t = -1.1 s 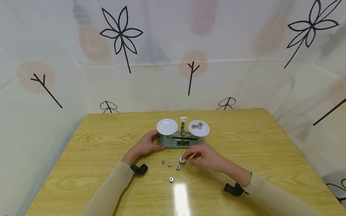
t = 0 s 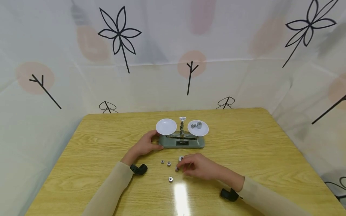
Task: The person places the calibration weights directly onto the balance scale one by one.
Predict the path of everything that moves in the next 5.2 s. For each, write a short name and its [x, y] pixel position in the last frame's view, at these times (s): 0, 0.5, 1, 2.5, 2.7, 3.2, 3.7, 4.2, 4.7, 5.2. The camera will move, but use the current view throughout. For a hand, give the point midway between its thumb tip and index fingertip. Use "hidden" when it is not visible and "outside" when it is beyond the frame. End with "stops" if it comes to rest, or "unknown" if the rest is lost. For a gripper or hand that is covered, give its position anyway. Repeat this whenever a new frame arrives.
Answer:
small silver calibration weight: [177, 169] [181, 176] [183, 177] [186, 171] [186, 171] [189, 167] [193, 160] [199, 153] [203, 145] [206, 137]
right hand: [185, 173] [185, 177] [187, 179] [190, 175] [191, 173] [193, 169] [197, 163] [202, 155] [206, 148] [210, 141]

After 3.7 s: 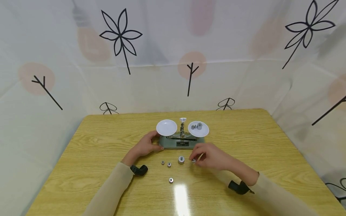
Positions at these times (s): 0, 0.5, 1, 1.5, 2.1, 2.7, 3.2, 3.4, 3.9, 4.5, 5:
small silver calibration weight: [194, 161] [199, 153] [203, 146] [206, 138] [207, 129] [206, 125] [204, 127] stops
right hand: [197, 164] [202, 156] [206, 149] [210, 141] [212, 131] [210, 127] [209, 129] [209, 130] [209, 130] [212, 124] [218, 122]

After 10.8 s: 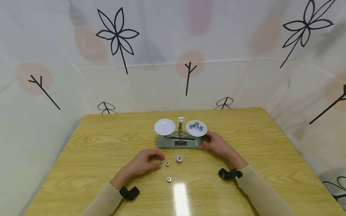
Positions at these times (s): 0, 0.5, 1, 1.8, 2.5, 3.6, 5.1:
tiny silver calibration weight: [161, 161] [161, 162] [161, 161] [161, 161] [161, 160] [158, 152] [158, 131]
left hand: [168, 163] [168, 164] [168, 163] [168, 163] [168, 162] [164, 153] [164, 133]

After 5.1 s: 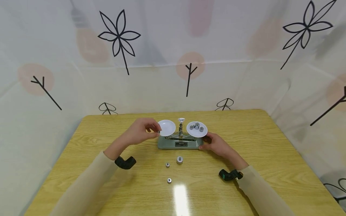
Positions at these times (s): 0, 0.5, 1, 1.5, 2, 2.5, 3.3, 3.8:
tiny silver calibration weight: [159, 132] [161, 127] [163, 125] stops
left hand: [164, 134] [166, 130] [168, 127] [170, 127] [170, 127] [169, 127] [160, 132] [163, 145]

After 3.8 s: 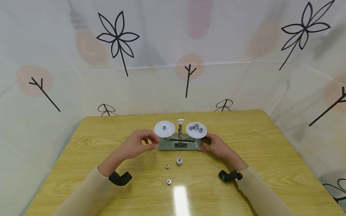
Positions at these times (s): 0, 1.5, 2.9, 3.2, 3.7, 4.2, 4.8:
small silver calibration weight: [169, 182] [169, 182] [169, 182] [169, 182] [168, 178] [166, 173] [164, 165]
left hand: [163, 146] [176, 182] [176, 186] [176, 185] [175, 182] [173, 176] [170, 167]

